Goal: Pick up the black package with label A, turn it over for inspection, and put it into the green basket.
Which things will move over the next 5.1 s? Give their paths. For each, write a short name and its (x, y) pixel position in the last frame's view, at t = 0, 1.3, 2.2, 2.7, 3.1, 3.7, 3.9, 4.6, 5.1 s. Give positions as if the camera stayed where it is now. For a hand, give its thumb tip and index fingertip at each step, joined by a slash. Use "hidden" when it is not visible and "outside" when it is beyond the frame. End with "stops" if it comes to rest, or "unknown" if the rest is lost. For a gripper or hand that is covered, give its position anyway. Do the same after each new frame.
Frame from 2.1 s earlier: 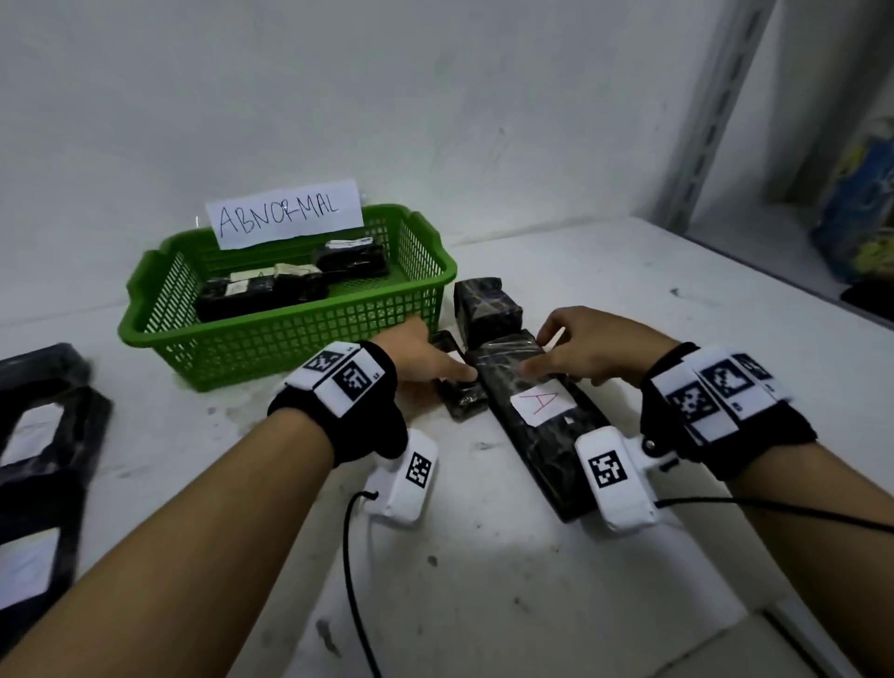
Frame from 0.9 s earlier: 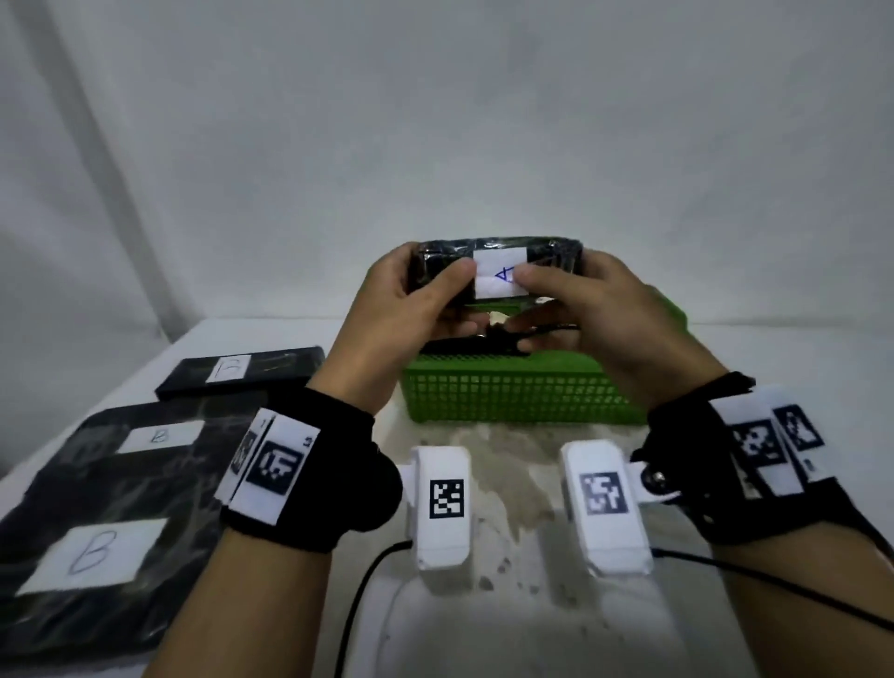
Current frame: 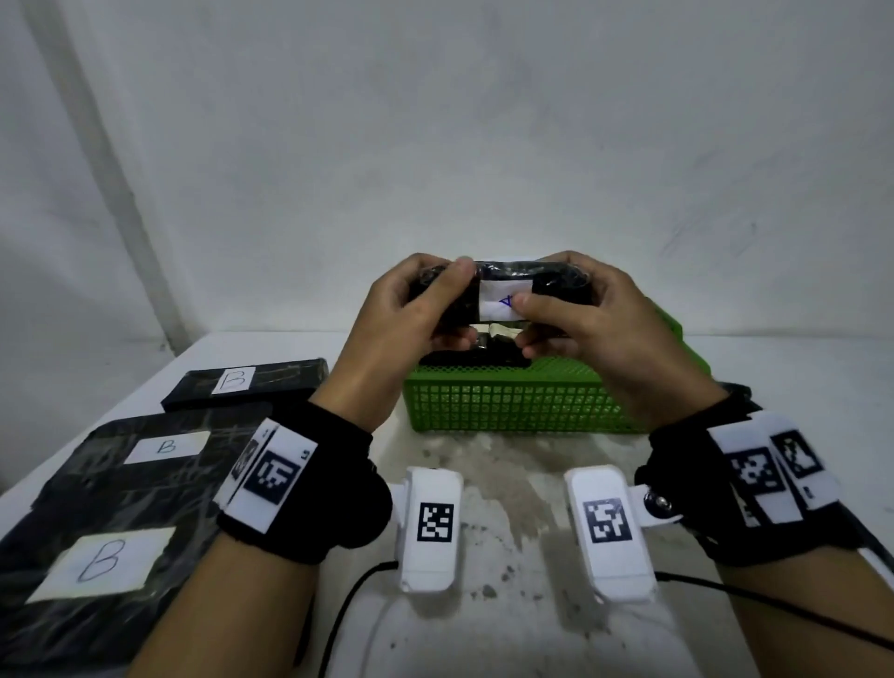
small black package with blue A label: (503, 294) (507, 303) (518, 300) (505, 305) (507, 308) (517, 294) (517, 298) (502, 317) (498, 330)
left hand: (467, 269)/(467, 287) (488, 306)/(477, 275) (487, 306)/(472, 273) (481, 291)/(472, 282) (490, 313)/(471, 290) (458, 281)/(472, 282) (449, 274)/(475, 292) (488, 281)/(511, 292) (495, 293)/(513, 296)
right hand: (514, 295)/(516, 286) (524, 298)/(522, 286) (519, 318)/(537, 270) (508, 319)/(519, 275) (511, 321)/(527, 286) (528, 301)/(539, 265) (531, 298)/(543, 261) (517, 271)/(504, 272) (495, 351)/(501, 261)

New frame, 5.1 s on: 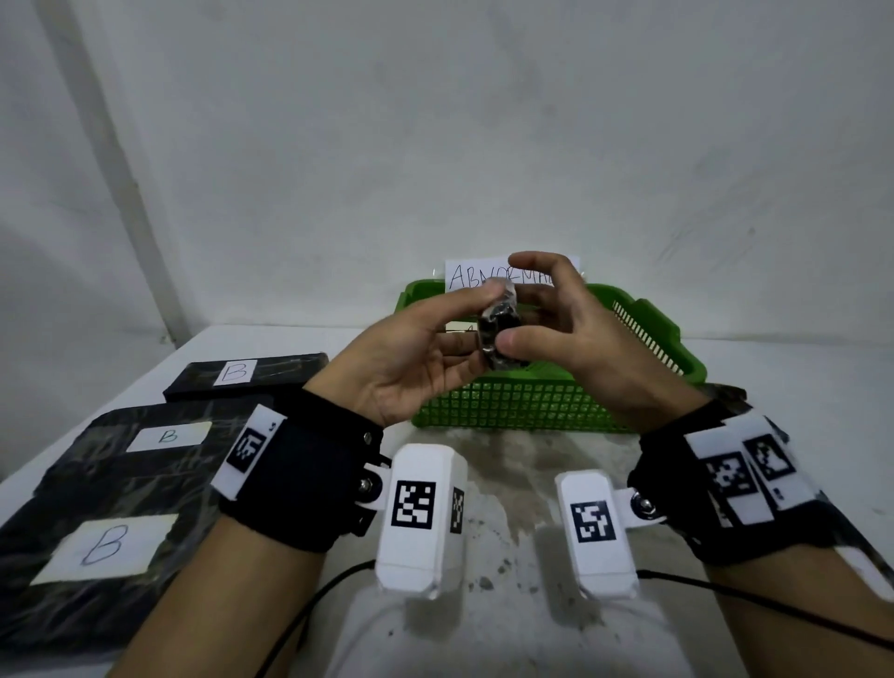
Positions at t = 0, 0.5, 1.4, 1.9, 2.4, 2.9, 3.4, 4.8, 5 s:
small black package with blue A label: (500, 326) (489, 311) (525, 316) (512, 286) (504, 298) (481, 295) (521, 322) (525, 295) (548, 294)
left hand: (498, 289)/(515, 293) (494, 291)/(491, 284) (526, 358)/(514, 283) (503, 332)/(499, 272) (505, 326)/(498, 283) (476, 283)/(477, 275) (517, 353)/(504, 311) (483, 300)/(514, 263) (516, 272)/(536, 269)
right hand: (498, 345)/(504, 258) (493, 354)/(521, 245) (516, 322)/(525, 275) (537, 269)/(517, 259) (512, 288)/(515, 281) (505, 291)/(513, 252) (515, 311)/(527, 263) (546, 293)/(558, 190) (562, 323)/(536, 260)

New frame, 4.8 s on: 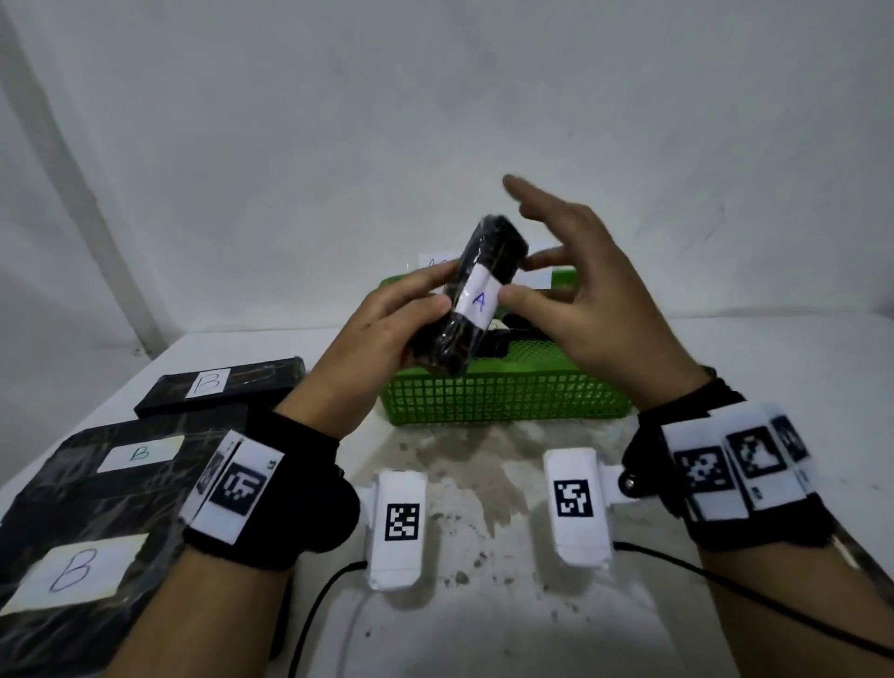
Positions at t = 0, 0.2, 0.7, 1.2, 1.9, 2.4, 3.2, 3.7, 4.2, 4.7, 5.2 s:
small black package with blue A label: (476, 295) (500, 292) (512, 297) (414, 332) (405, 358) stops
long black package with red A label: (804, 528) (804, 528) (804, 528) (804, 528) (804, 528) (804, 528) (748, 545) (489, 268) (452, 265) (474, 258) (474, 273)
left hand: (442, 300)/(470, 260) (473, 270)/(494, 265) (434, 204)/(447, 213) (382, 278)/(391, 281) (380, 281)/(389, 281) (432, 212)/(451, 214) (727, 458)/(669, 437) (442, 279)/(408, 261) (395, 279)/(382, 261) (424, 260)/(397, 242) (428, 270)/(399, 246)
right hand: (503, 290)/(506, 185) (519, 319)/(490, 257) (509, 318)/(530, 304) (392, 346)/(418, 343) (397, 349)/(409, 374) (500, 240)/(538, 251) (736, 495)/(736, 496) (535, 310)/(564, 295) (494, 267)/(506, 248) (512, 252)/(533, 225) (504, 278)/(535, 236)

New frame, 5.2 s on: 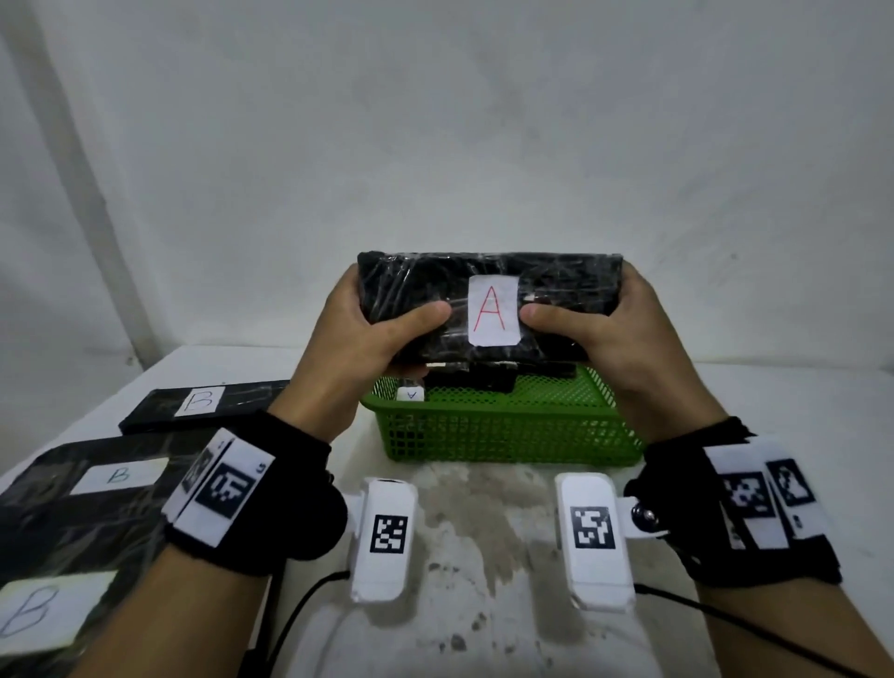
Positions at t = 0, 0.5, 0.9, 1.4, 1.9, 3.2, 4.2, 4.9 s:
long black package with red A label: (490, 309) (491, 311) (497, 314) (502, 302) (510, 290) (514, 287) (502, 265) (503, 295)
left hand: (444, 304)/(414, 276) (448, 299)/(409, 278) (423, 262)/(429, 279) (449, 279)/(423, 284) (445, 270)/(428, 269) (444, 269)/(438, 271) (447, 295)/(388, 228) (420, 256)/(408, 251)
right hand: (522, 316)/(554, 274) (511, 306)/(561, 273) (531, 296)/(565, 269) (549, 273)/(584, 278) (548, 271)/(590, 266) (549, 296)/(614, 230) (551, 280)/(599, 223) (545, 290)/(595, 243)

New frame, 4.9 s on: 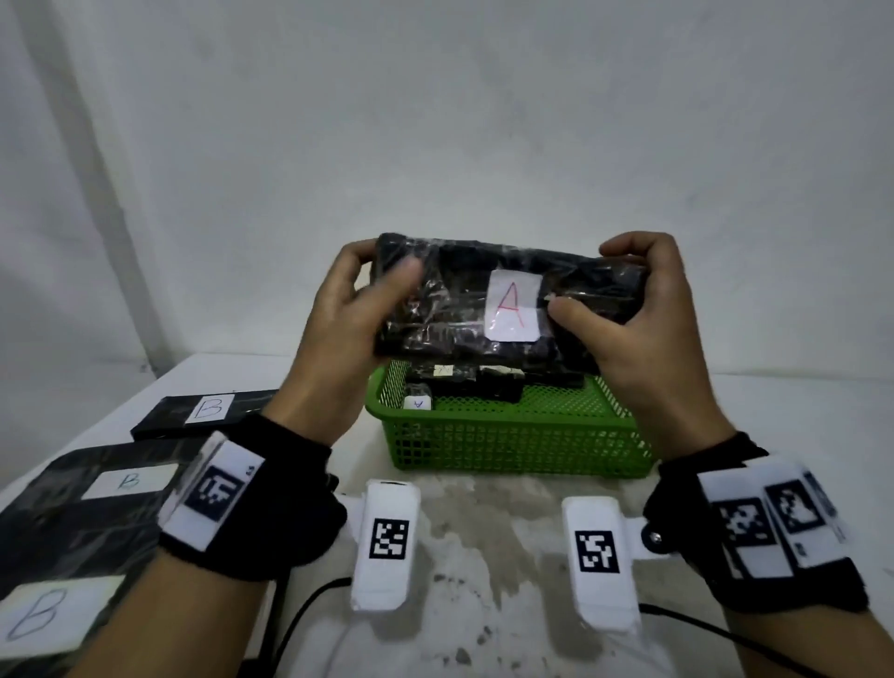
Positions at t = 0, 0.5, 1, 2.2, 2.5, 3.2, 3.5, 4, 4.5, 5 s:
long black package with red A label: (508, 303) (476, 320) (492, 328) (536, 338) (532, 306) (522, 308) (493, 327) (539, 317) (504, 305) (479, 310)
left hand: (426, 264)/(414, 259) (447, 241)/(491, 272) (467, 268)/(493, 274) (527, 393)/(526, 311) (511, 350)/(490, 252) (474, 348)/(504, 270) (468, 280)/(497, 279) (527, 403)/(522, 293) (511, 385)/(485, 253) (476, 349)/(471, 251)
right hand: (550, 298)/(600, 251) (522, 321)/(539, 212) (500, 338)/(483, 266) (516, 330)/(564, 261) (524, 289)/(555, 223) (510, 325)/(550, 279) (489, 371)/(493, 318) (524, 317)/(544, 256) (522, 271)/(545, 206) (487, 315)/(478, 260)

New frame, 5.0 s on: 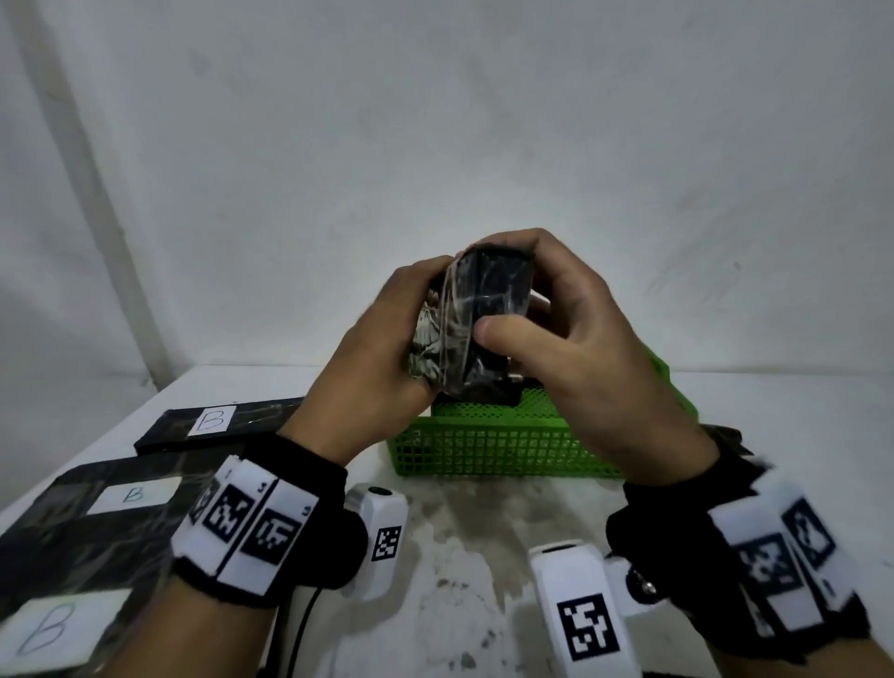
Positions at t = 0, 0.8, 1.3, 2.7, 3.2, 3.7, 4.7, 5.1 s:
long black package with red A label: (472, 322) (496, 309) (515, 378) (491, 403) stops
short black package with black A label: (726, 440) (726, 440) (726, 440) (746, 467) (777, 556) (526, 415) (467, 336) (490, 355)
left hand: (473, 356)/(465, 261) (487, 366)/(496, 335) (418, 325)/(429, 327) (665, 377)/(674, 398) (696, 555)/(651, 496) (498, 408)/(473, 360) (459, 349)/(449, 330) (475, 368)/(457, 366)
right hand: (482, 324)/(472, 271) (513, 382)/(516, 256) (551, 397)/(510, 342) (694, 468)/(706, 437) (708, 529)/(710, 483) (551, 445)/(545, 361) (488, 351)/(494, 317) (507, 333)/(524, 298)

